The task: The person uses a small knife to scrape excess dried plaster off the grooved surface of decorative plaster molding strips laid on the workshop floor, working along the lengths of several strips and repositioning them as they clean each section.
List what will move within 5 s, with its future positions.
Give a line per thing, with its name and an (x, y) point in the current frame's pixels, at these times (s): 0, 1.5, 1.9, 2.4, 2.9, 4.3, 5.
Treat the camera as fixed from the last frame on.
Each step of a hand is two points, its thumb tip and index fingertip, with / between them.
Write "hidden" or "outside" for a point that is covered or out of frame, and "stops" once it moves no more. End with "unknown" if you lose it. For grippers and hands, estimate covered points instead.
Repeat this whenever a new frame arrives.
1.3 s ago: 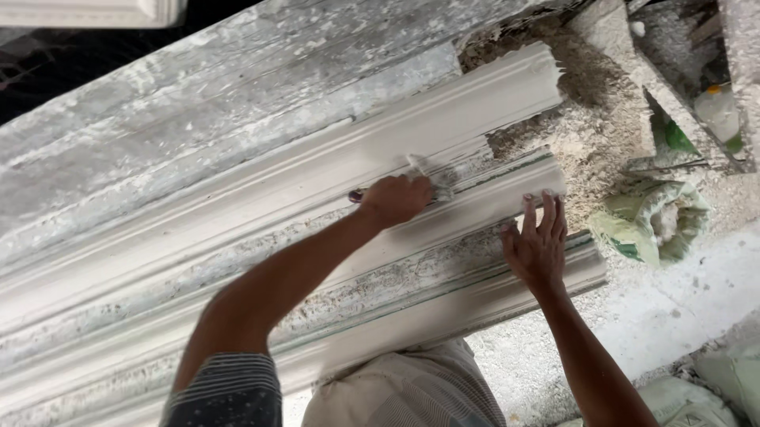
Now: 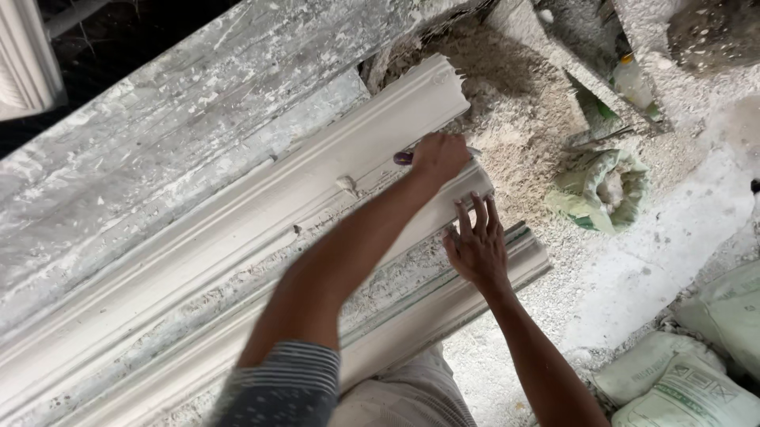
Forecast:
small putty knife with purple handle: (433, 155) outside outside outside outside outside outside
left hand: (450, 154)/(449, 146) outside outside outside outside outside outside
right hand: (447, 230)/(460, 198) outside outside outside outside outside outside

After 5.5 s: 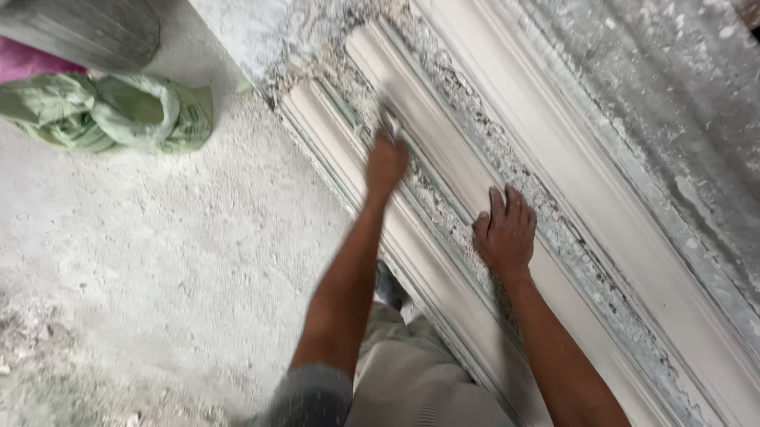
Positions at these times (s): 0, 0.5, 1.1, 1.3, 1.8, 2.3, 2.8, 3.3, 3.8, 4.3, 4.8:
small putty knife with purple handle: (385, 125) (343, 52) (426, 225) (421, 201) (433, 217) (496, 296) (513, 318) (498, 292) (592, 407) outside (600, 416)
left hand: (403, 139)/(381, 131) (356, 66)/(345, 59) (408, 241)/(421, 223) (398, 207)/(413, 201) (403, 219)/(423, 222) (472, 299)/(481, 300) (491, 321)/(502, 321) (475, 298)/(486, 296) (566, 409)/(573, 404) outside (583, 416)/(590, 414)
right hand: (485, 214)/(495, 190) (482, 212)/(493, 187) (493, 299)/(515, 280) (528, 365)/(556, 356) (523, 370)/(551, 372) (516, 362)/(557, 371) (518, 359)/(567, 378) (514, 355)/(568, 381) outside outside outside

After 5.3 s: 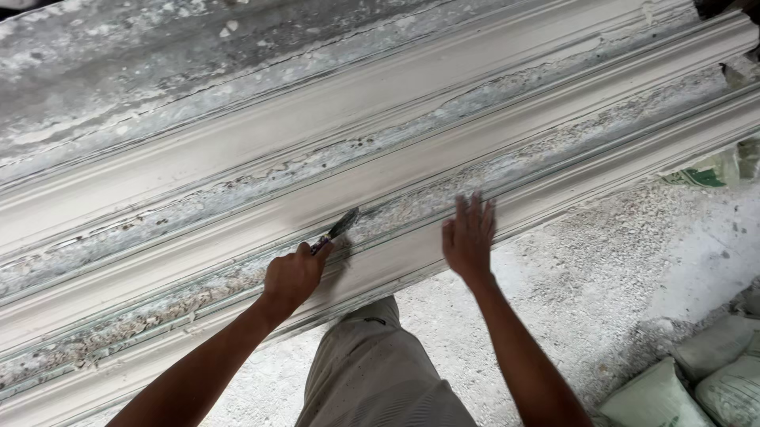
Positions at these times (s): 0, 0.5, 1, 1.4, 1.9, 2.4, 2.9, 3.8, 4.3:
small putty knife with purple handle: (331, 234) (442, 194) (510, 167) (528, 157) (543, 155) (578, 135) (561, 138) (644, 107) (690, 93)
left hand: (322, 256)/(335, 238) (433, 216)/(441, 198) (500, 189)/(506, 174) (519, 184)/(523, 167) (532, 179)/(532, 167) (572, 154)/(575, 142) (570, 151)/(559, 150) (649, 123)/(645, 113) (682, 114)/(673, 105)
right hand: (445, 214)/(459, 186) (507, 186)/(520, 163) (581, 139)/(594, 114) (588, 137)/(601, 113) (592, 135)/(606, 111) (657, 114)/(675, 87) (702, 83)/(712, 62) (701, 90)/(708, 66) (702, 94)/(709, 67)

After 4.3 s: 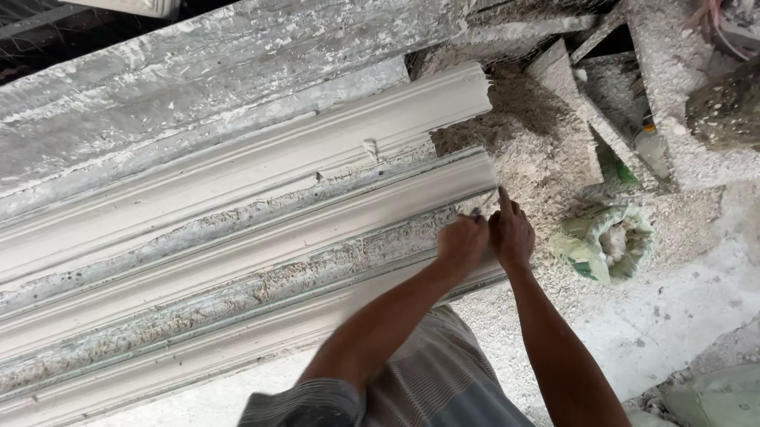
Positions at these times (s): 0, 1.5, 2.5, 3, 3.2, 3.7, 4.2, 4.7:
small putty knife with purple handle: (477, 213) (474, 215) (439, 181) (436, 166) (400, 220) (179, 381) outside outside
long narrow white plaster molding strip: (237, 253) (237, 253) (261, 282) (250, 260) (206, 268) (25, 301) stops
left hand: (465, 236)/(463, 224) (474, 239)/(472, 225) (426, 193)/(425, 176) (424, 186)/(431, 160) (395, 237)/(391, 214) (189, 390)/(178, 380) outside outside
right hand: (495, 214)/(505, 184) (505, 212)/(514, 185) (526, 184)/(494, 178) (535, 154)/(530, 150) (521, 165)/(521, 164) (208, 313)/(210, 311) outside outside

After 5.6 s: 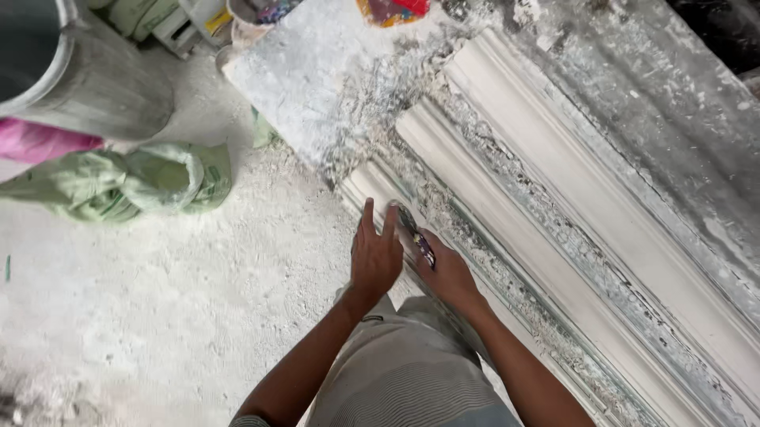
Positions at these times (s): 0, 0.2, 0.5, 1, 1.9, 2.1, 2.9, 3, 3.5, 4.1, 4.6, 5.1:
small putty knife with purple handle: (416, 235) (411, 220) (428, 237) (422, 230) (440, 229) (398, 182) (441, 219) (469, 210) (501, 222) (486, 208) (479, 198) (452, 168)
left hand: (392, 239)/(390, 206) (387, 218)/(399, 195) (403, 222)/(405, 218) (397, 225)/(398, 224) (404, 218)/(395, 187) (396, 219)/(382, 186) (400, 219)/(391, 188) (420, 214)/(414, 181) (482, 204)/(484, 199) (453, 198)/(456, 184) (449, 185)/(449, 175) (428, 162)/(430, 152)
right hand: (418, 256)/(422, 227) (414, 237)/(419, 214) (427, 251)/(430, 227) (420, 241)/(423, 224) (436, 234)/(427, 232) (401, 196)/(398, 197) (441, 234)/(441, 218) (470, 228)/(477, 209) (501, 230)/(502, 210) (486, 219)/(486, 202) (478, 205)/(480, 190) (452, 171)/(453, 166)

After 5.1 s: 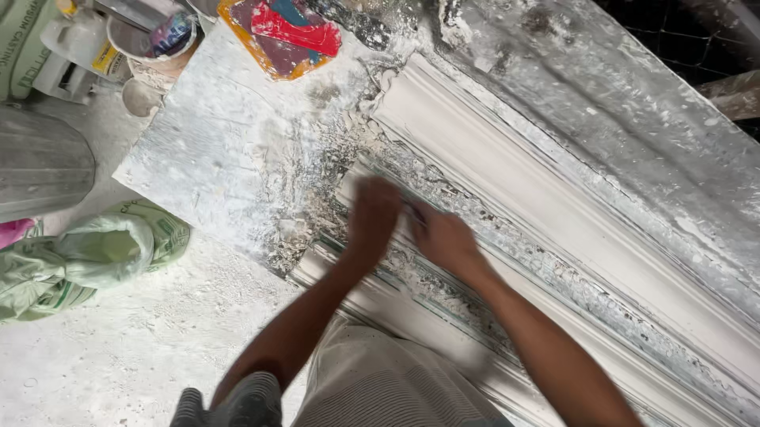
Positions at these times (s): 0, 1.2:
small putty knife with purple handle: (410, 210) (320, 301)
left hand: (384, 198)/(383, 186) (335, 317)/(315, 302)
right hand: (410, 218)/(410, 205) (373, 299)/(377, 253)

